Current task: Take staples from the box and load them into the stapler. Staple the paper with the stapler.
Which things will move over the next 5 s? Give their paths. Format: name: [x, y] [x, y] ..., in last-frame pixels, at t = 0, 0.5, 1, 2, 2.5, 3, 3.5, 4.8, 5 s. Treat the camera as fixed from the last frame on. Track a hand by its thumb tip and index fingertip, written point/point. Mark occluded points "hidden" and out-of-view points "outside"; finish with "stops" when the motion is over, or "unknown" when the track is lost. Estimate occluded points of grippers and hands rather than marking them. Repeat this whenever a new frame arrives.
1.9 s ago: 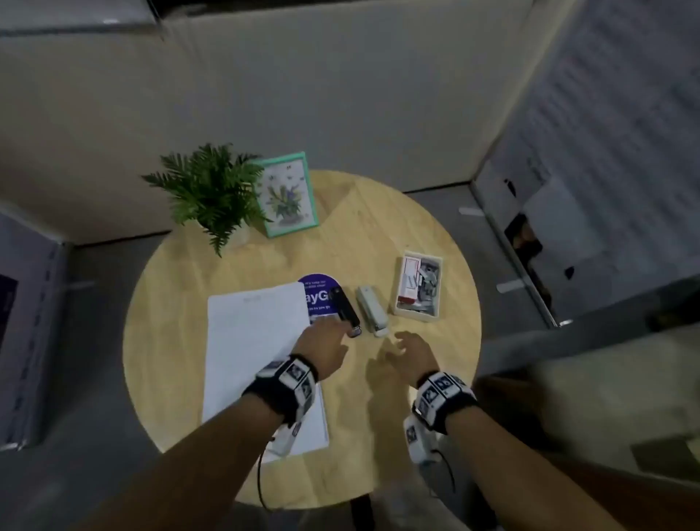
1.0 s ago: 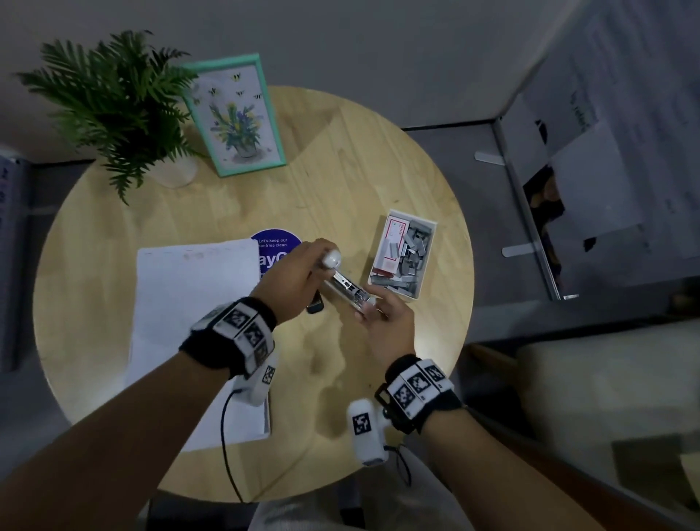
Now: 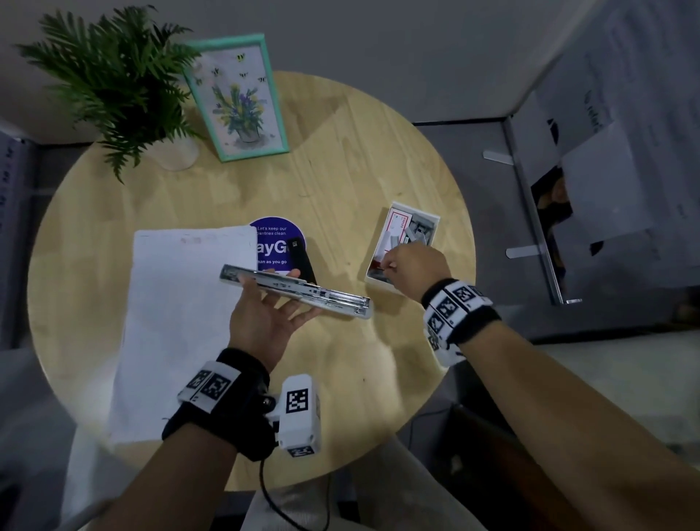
white stapler: [297, 291] [297, 297] [303, 291] [289, 276] [282, 271] [280, 266] [281, 263] [257, 333] [229, 331]
printed sheet of paper: [186, 331] [186, 331] [186, 331] [186, 331] [186, 331] [186, 331] [186, 331] [196, 335] [206, 334]
strip of staples: hidden hidden [397, 266] [344, 279] [338, 274] [334, 270] [330, 267] hidden hidden
left hand: [252, 272]/[285, 265] [253, 280]/[284, 272] [259, 273]/[293, 269] [251, 264]/[285, 254] [245, 261]/[282, 253] [244, 255]/[283, 250] [237, 254]/[275, 245] [215, 259]/[255, 244] [228, 248]/[239, 208]
right hand: [389, 264]/[381, 267] [384, 267]/[386, 276] [403, 272]/[404, 268] [348, 282]/[348, 261] [347, 279]/[346, 270] [344, 273]/[341, 265] [356, 274]/[351, 266] [257, 333]/[255, 343] [228, 329]/[227, 333]

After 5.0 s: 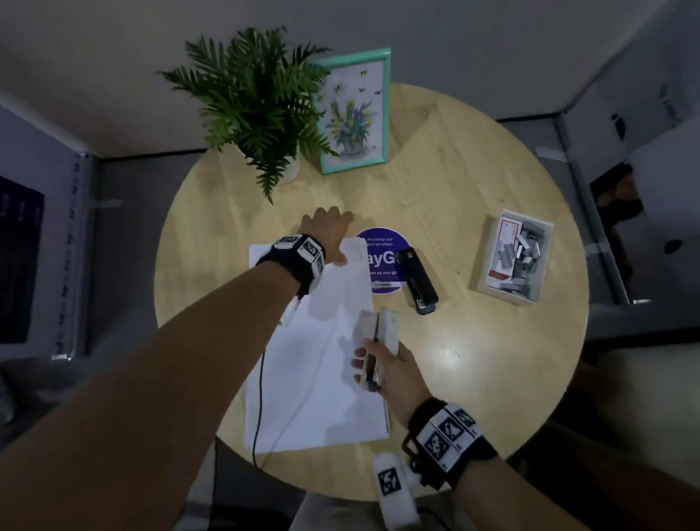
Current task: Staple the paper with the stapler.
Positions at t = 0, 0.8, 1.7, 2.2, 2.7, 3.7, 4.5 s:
white stapler: [382, 346] [397, 335] [476, 240] [432, 258] [434, 256] [459, 327] [449, 313]
printed sheet of paper: [317, 345] [311, 357] [379, 365] [380, 390] [373, 395] [424, 287] [334, 287]
left hand: [342, 260]/[349, 219] [329, 250]/[329, 252] [363, 302]/[364, 306] [378, 325]/[374, 347] [389, 332]/[365, 341] [332, 336]/[366, 305] [344, 327]/[384, 302]
right hand: [364, 342]/[360, 346] [374, 333]/[378, 327] [479, 213]/[445, 245] [398, 249]/[421, 231] [422, 227]/[418, 250] [430, 301]/[422, 290] [398, 296]/[434, 301]

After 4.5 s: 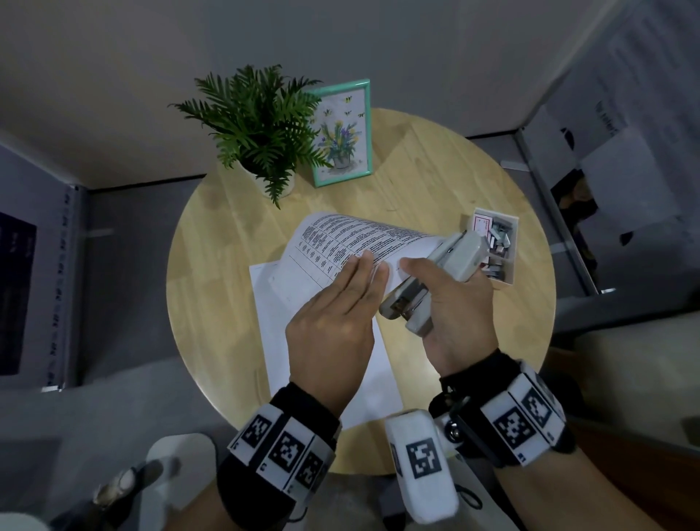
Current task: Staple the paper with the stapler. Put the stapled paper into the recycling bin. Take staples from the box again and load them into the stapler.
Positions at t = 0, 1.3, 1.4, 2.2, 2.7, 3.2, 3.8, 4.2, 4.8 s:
white stapler: [437, 281] [497, 267] [481, 276] [434, 278] stops
printed sheet of paper: [348, 255] [351, 320] [339, 289] [335, 338] [142, 241] [1, 309] [174, 364] [169, 353] hidden
printed sheet of paper: [317, 350] [317, 350] [317, 350] [317, 350] [317, 350] [317, 350] [317, 350] [317, 350] [303, 338]
right hand: [397, 263]/[425, 263] [459, 258]/[444, 256] [464, 253]/[475, 254] [429, 250]/[432, 247] [227, 275]/[219, 270] [140, 310]/[145, 293] [271, 288]/[271, 279] [313, 300]/[320, 283] [346, 321]/[368, 308]

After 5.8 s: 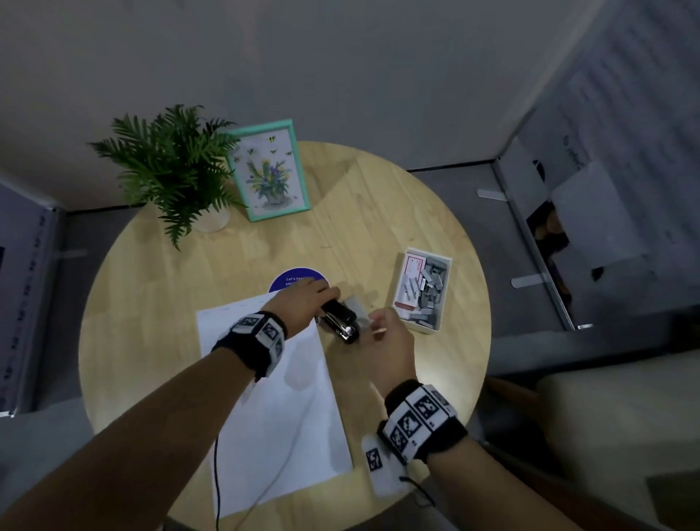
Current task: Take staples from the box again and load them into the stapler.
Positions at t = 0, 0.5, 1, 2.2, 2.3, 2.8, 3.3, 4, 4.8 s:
black stapler: [338, 317] [339, 291] [320, 314] [317, 326] [318, 325] [320, 319] [312, 309] [307, 313] [305, 309]
strip of staples: hidden hidden hidden hidden [422, 303] [433, 288] [364, 309] [359, 311] [356, 306]
left hand: [321, 306]/[338, 296] [318, 282]/[319, 272] [285, 305]/[299, 298] [303, 318]/[306, 306] [304, 316]/[308, 305] [306, 313]/[309, 301] [302, 306]/[309, 299] [298, 311]/[301, 300] [294, 308]/[297, 298]
right hand: [365, 329]/[366, 325] [397, 294]/[378, 297] [388, 336]/[375, 333] [423, 308]/[423, 314] [424, 305]/[425, 310] [441, 286]/[433, 286] [371, 316]/[366, 299] [365, 314]/[362, 304] [367, 299]/[363, 299]

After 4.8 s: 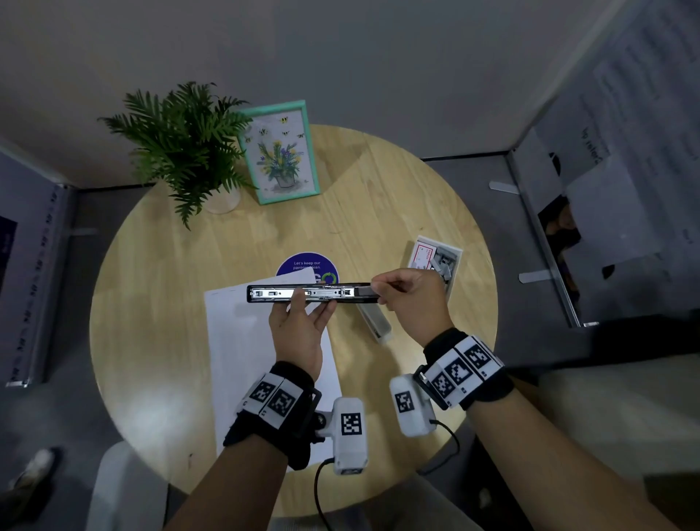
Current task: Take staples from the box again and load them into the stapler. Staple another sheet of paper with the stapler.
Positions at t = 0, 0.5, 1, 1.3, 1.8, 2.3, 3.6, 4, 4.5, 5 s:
black stapler: [313, 293] [312, 294] [313, 294] [315, 294] [320, 288] [346, 295] [335, 349] [261, 270] [219, 286] [217, 278]
printed sheet of paper: [271, 368] [271, 368] [271, 368] [271, 368] [271, 368] [271, 368] [257, 399] [221, 395] [221, 417] [215, 409]
left hand: [302, 291]/[305, 281] [303, 290]/[306, 282] [303, 291]/[306, 281] [297, 292]/[304, 284] [305, 284]/[296, 271] [328, 292]/[327, 267] [264, 336]/[267, 328] [195, 335]/[191, 348] [187, 346]/[173, 365] [197, 347]/[183, 366]
right hand: [376, 285]/[371, 285] [374, 287]/[372, 286] [367, 286]/[379, 289] [376, 288]/[393, 278] [392, 280]/[376, 280] [371, 274]/[356, 290] [332, 324]/[328, 333] [229, 243]/[268, 243] [190, 254]/[221, 262] [197, 247]/[218, 263]

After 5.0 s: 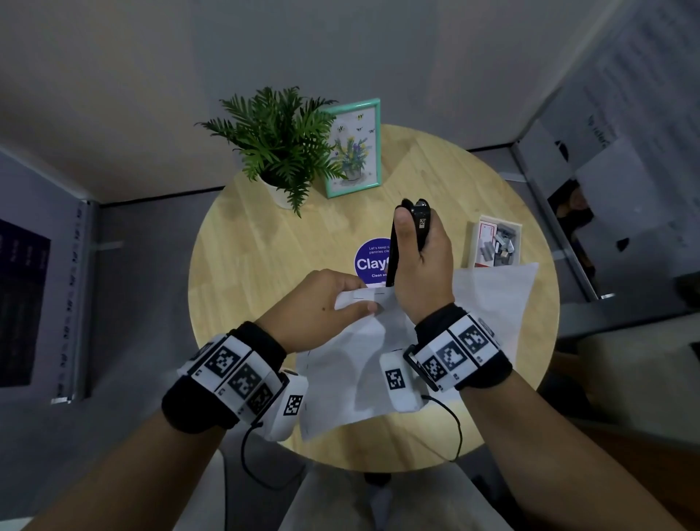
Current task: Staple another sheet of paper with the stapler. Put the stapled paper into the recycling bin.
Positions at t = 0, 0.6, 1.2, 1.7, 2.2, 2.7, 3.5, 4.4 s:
black stapler: [408, 237] [453, 240] [424, 275] [420, 271] [421, 269] [416, 291] hidden [368, 302]
printed sheet of paper: [407, 348] [360, 294] [403, 192] [404, 196] [340, 268] [339, 229] [220, 277] [129, 390]
left hand: [378, 301]/[373, 316] [339, 281]/[358, 260] [343, 298]/[364, 262] [341, 295]/[364, 258] [289, 239]/[299, 241] [259, 255]/[272, 275] [59, 233]/outside [103, 417]/[104, 417]
right hand: [401, 208]/[399, 226] [436, 203]/[445, 213] [385, 260]/[405, 251] [380, 259]/[407, 251] [403, 260]/[422, 247] [430, 293]/[426, 281] [299, 246]/[305, 256] [155, 431]/[159, 433]

